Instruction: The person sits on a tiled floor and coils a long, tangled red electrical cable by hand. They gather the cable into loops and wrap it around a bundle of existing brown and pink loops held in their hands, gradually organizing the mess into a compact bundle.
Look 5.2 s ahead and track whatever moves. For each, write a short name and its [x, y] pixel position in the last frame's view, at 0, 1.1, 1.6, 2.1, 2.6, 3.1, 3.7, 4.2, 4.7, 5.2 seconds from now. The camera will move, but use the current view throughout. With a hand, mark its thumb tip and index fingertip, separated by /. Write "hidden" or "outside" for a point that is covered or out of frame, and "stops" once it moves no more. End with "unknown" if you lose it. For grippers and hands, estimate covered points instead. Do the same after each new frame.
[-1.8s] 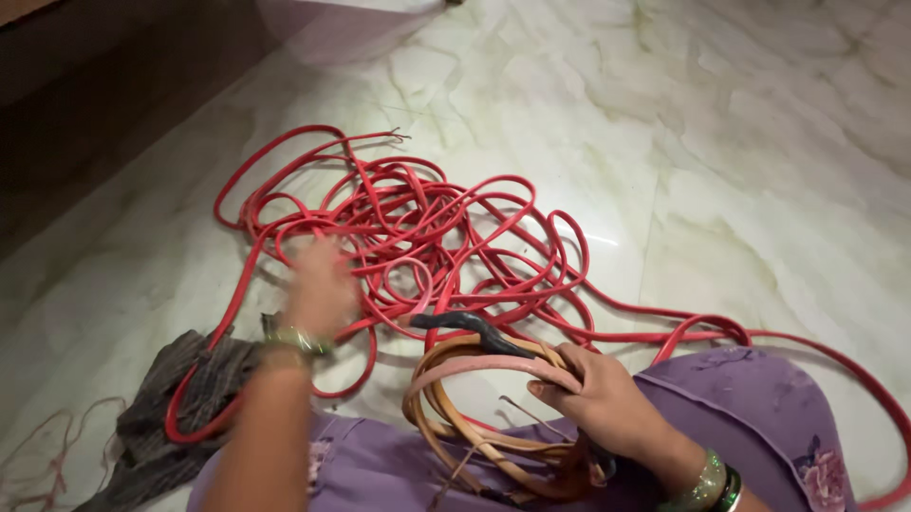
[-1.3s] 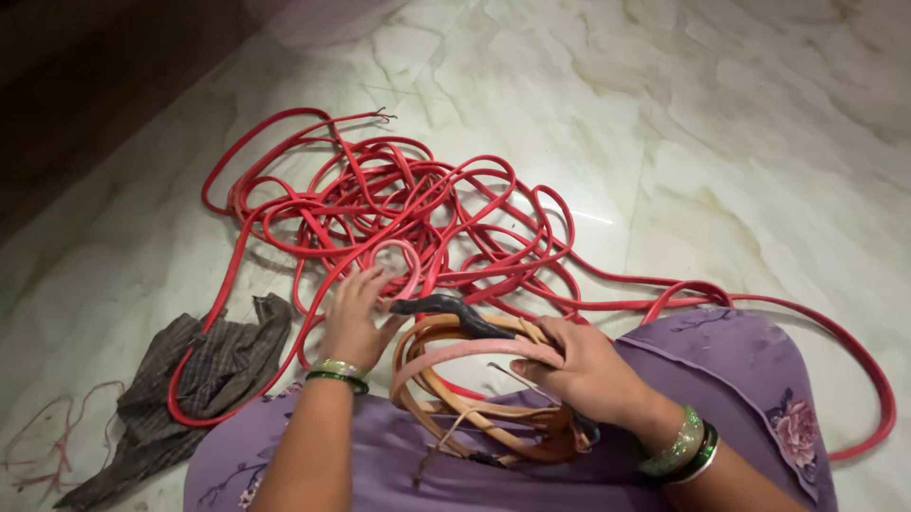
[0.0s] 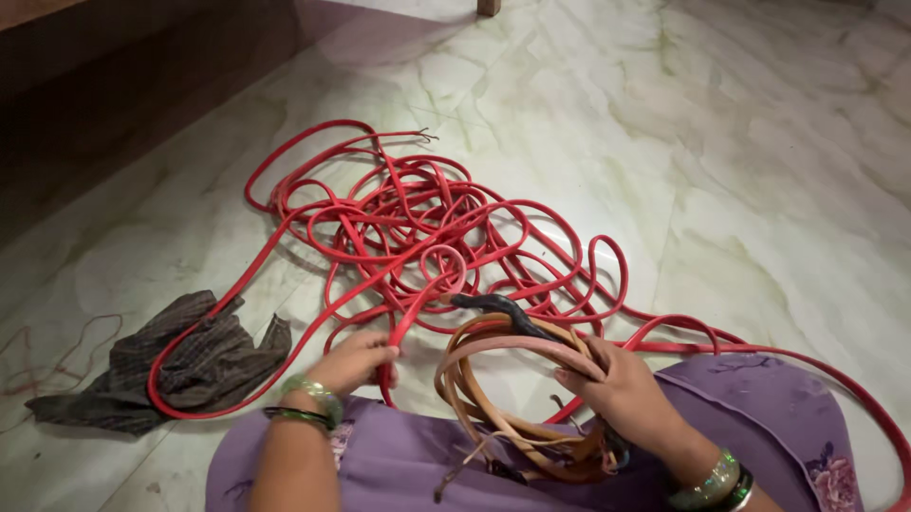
long red electrical cable: [413, 242] [422, 239] [428, 235] [421, 236] [423, 234] [429, 242] [429, 242] [426, 240] [448, 234] [451, 234]
coil of brown and pink cable: [524, 391] [505, 404] [497, 416] [493, 396] [507, 394] [508, 392] [427, 396] [364, 379] [410, 314] [496, 373]
left hand: [393, 348]/[395, 349] [417, 314]/[424, 264] [453, 311]/[439, 270] [424, 300]/[418, 331] [398, 324]/[386, 329] [482, 375]/[419, 312] [446, 386]/[429, 359] [401, 449]/[389, 390] [428, 359]/[429, 289] [512, 412]/[501, 415]
right hand: [556, 376]/[565, 367] [534, 406]/[558, 395] [535, 434]/[554, 418] [535, 413]/[549, 397] [534, 395]/[549, 387] [539, 403]/[553, 389] [459, 472]/[452, 420] [480, 258]/[465, 271] [487, 327]/[478, 277] [530, 433]/[490, 338]

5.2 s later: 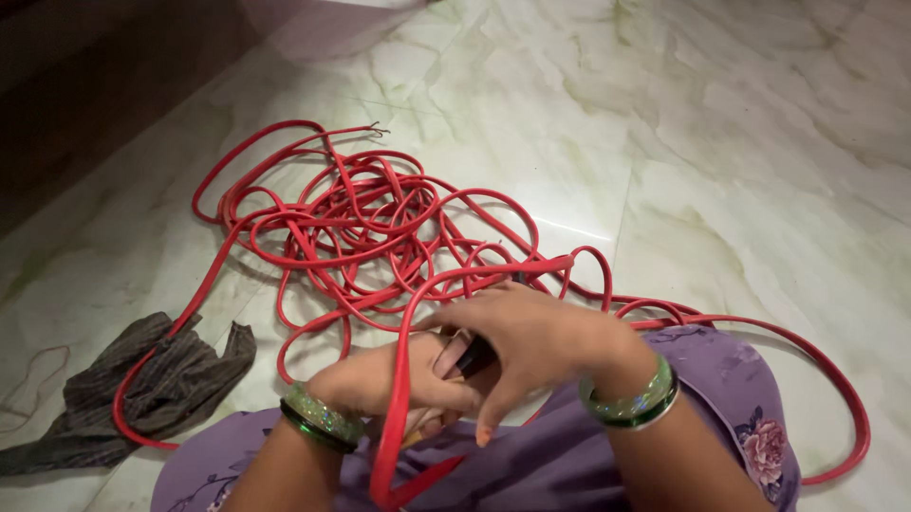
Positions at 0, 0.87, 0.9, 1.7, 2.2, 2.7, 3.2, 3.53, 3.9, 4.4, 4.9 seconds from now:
long red electrical cable: [377, 235] [359, 229] [359, 229] [370, 241] [369, 232] [362, 238] [372, 231] [359, 230] [366, 227] stops
coil of brown and pink cable: [448, 370] [495, 286] [508, 257] [759, 153] [852, 164] [845, 185] [717, 148] [515, 256] [464, 372] [459, 331] [486, 311]
left hand: [468, 408]/[460, 411] [264, 252]/[274, 252] [260, 258]/[271, 259] [482, 270]/[469, 234] [479, 321]/[475, 301] [333, 299]/[319, 288] [427, 281]/[412, 252] [399, 284]/[394, 268] [380, 329]/[363, 259] [459, 342]/[441, 286] [514, 370]/[472, 329]
right hand: [478, 429]/[437, 336] [547, 260]/[570, 245] [575, 234]/[604, 226] [731, 194]/[714, 183] [774, 197]/[753, 205] [827, 221]/[818, 235] [679, 214]/[675, 195] [577, 228]/[589, 209] [470, 351]/[474, 325] [471, 322]/[468, 257] [515, 251]/[461, 254]

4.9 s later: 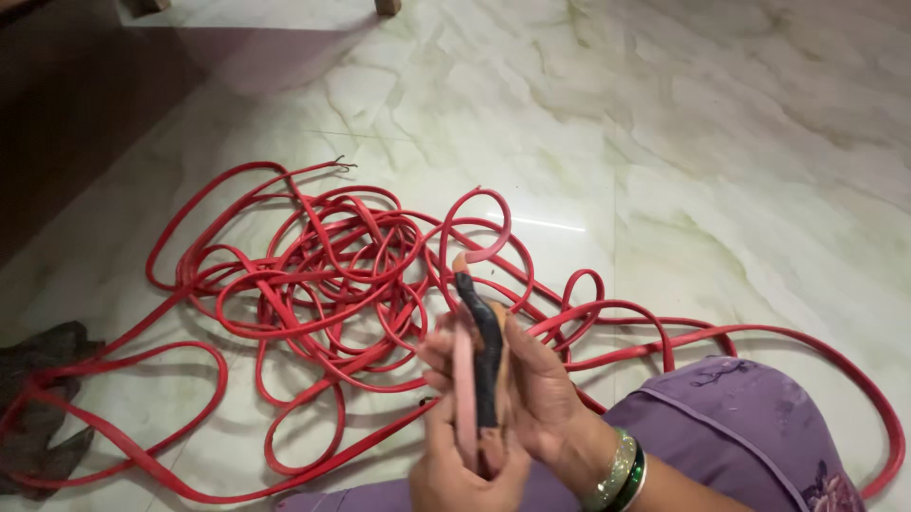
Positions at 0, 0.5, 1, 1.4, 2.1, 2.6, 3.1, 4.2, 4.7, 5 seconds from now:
long red electrical cable: [335, 277] [335, 277] [321, 289] [296, 303] [321, 272] [327, 281] [335, 280] [328, 285] [320, 287] [316, 288]
coil of brown and pink cable: [481, 377] [545, 389] [557, 470] [570, 424] [589, 364] [639, 354] [484, 407] [540, 450] [527, 459] [504, 477]
left hand: [518, 439]/[465, 390] [532, 444]/[492, 408] [402, 349]/[401, 345] [398, 431]/[411, 421] [338, 340]/[333, 338] [290, 406]/[271, 392] [406, 342]/[338, 290] [384, 337]/[389, 327] [423, 329]/[363, 289] [434, 314]/[402, 305]
right hand: [511, 314]/[446, 315] [596, 318]/[501, 285] [640, 393]/[492, 353] [661, 315]/[542, 285] [681, 270]/[589, 248] [722, 236]/[651, 227] [529, 423]/[523, 420] outside/[527, 367] outside/[488, 359] [674, 485]/[525, 362]

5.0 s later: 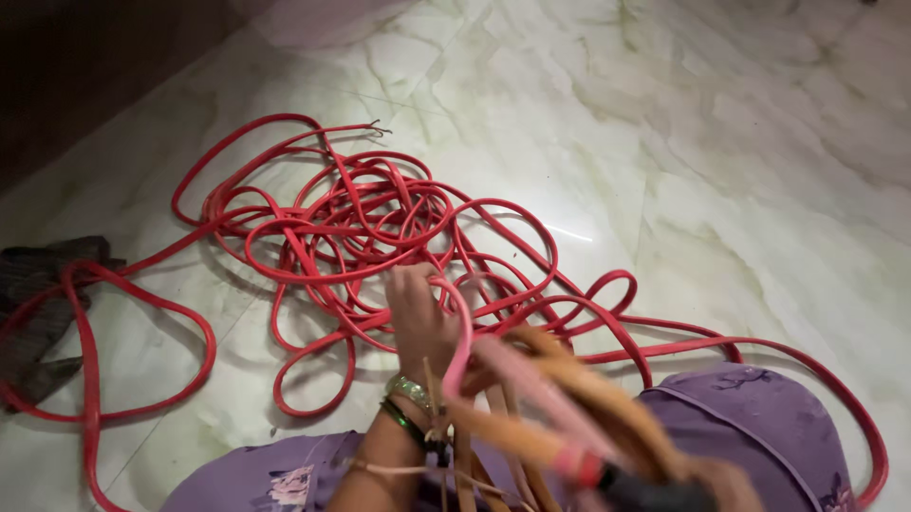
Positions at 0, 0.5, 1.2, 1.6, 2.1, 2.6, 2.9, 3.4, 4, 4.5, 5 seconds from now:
long red electrical cable: [356, 242] [376, 241] [372, 243] [382, 235] [349, 242] [376, 236] [369, 235] [329, 222] [302, 197] [277, 192] [284, 200]
coil of brown and pink cable: [562, 427] [742, 361] [791, 300] [781, 307] [775, 312] [757, 307] [762, 300] [783, 303] [737, 297] [734, 296] [754, 306]
left hand: [470, 282]/[439, 269] [546, 426]/[572, 399] [520, 314]/[484, 278] [525, 345]/[508, 313] [170, 343]/[145, 358] [427, 334]/[434, 309] [586, 385]/[577, 350] [337, 361]/[334, 352] [543, 391]/[562, 358] [438, 335]/[448, 324] [301, 371]/[320, 360]
right hand: [737, 446]/[589, 324] outside/[848, 237] outside outside/[906, 244] outside/[897, 258] [883, 258]/[851, 229] [898, 260]/[867, 218] outside/[895, 236] [855, 252]/[796, 215] [873, 258]/[820, 225] [891, 272]/[852, 246]

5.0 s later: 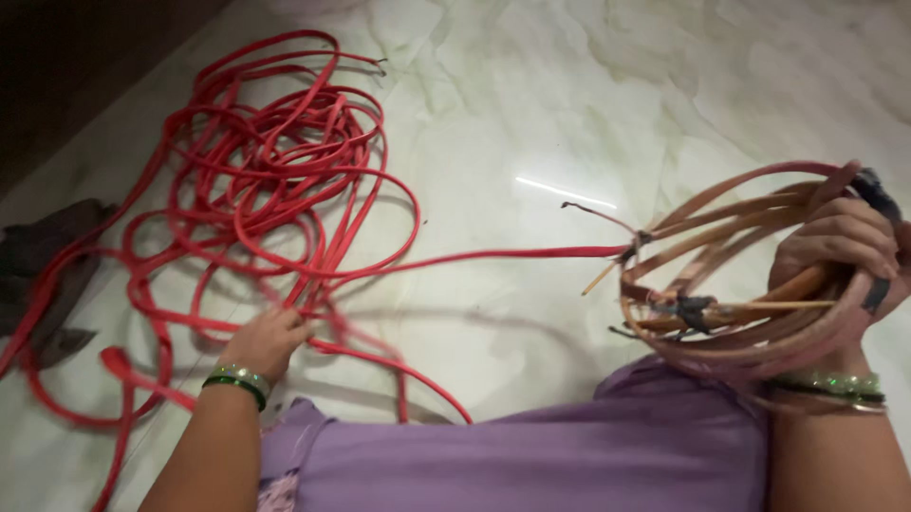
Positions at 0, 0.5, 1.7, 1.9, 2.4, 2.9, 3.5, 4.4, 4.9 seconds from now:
long red electrical cable: [270, 178] [249, 177] [291, 188] [281, 198] [260, 190] [230, 201] [240, 191] [247, 177] [221, 180]
coil of brown and pink cable: [747, 277] [689, 275] [876, 300] [782, 255] [526, 349] [502, 376] [436, 430] [486, 400] [482, 396]
left hand: [290, 346]/[309, 336] [342, 319]/[323, 311] [448, 367]/[443, 347] [443, 332]/[429, 309] [371, 312]/[340, 292] [390, 295]/[358, 282] [400, 311]/[406, 327] [376, 305]/[354, 353] [334, 307]/[368, 258]
right hand: [903, 235]/[857, 206] [814, 220]/[765, 183] outside [737, 201]/[724, 206] [463, 370]/[450, 329] [463, 375]/[435, 353] outside/[428, 511] outside/[475, 400] [534, 505]/[446, 376]

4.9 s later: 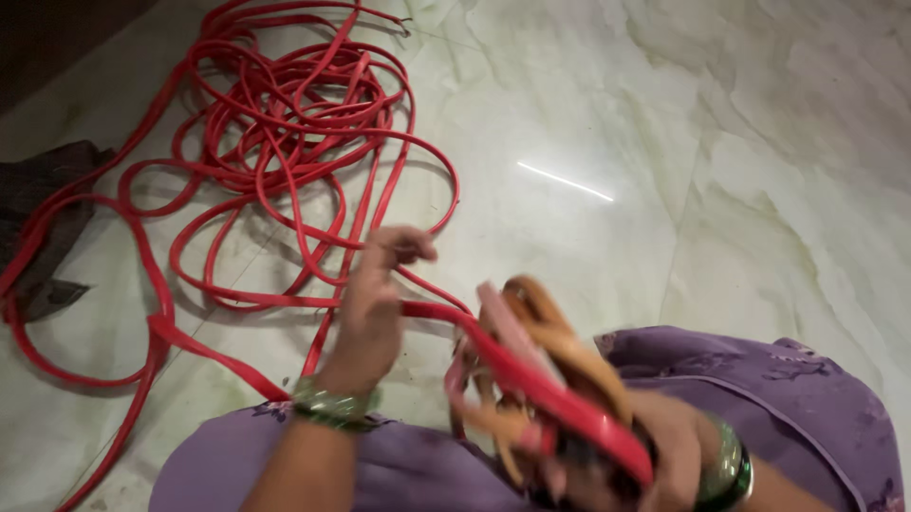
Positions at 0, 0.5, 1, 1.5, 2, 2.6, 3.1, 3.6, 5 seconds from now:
long red electrical cable: [285, 135] [292, 142] [276, 157] [284, 143] [292, 124] [289, 125] [280, 129] stops
coil of brown and pink cable: [541, 391] [519, 375] [503, 353] [496, 308] [492, 287] [509, 293] [514, 298] [441, 304] [467, 336]
left hand: [398, 285]/[423, 235] [508, 413]/[497, 279] [477, 323]/[457, 296] [507, 284]/[506, 276] [461, 293]/[462, 217] [459, 304]/[446, 226] [462, 284]/[458, 244] [401, 280]/[409, 258] [394, 264]/[401, 271]
right hand: [601, 509]/[498, 366] [632, 475]/[540, 433] [569, 382]/[520, 341] [519, 314]/[529, 264] [510, 291]/[530, 257] [552, 296]/[558, 266] [556, 302]/[570, 279] [474, 359]/[450, 276] [520, 320]/[518, 274]

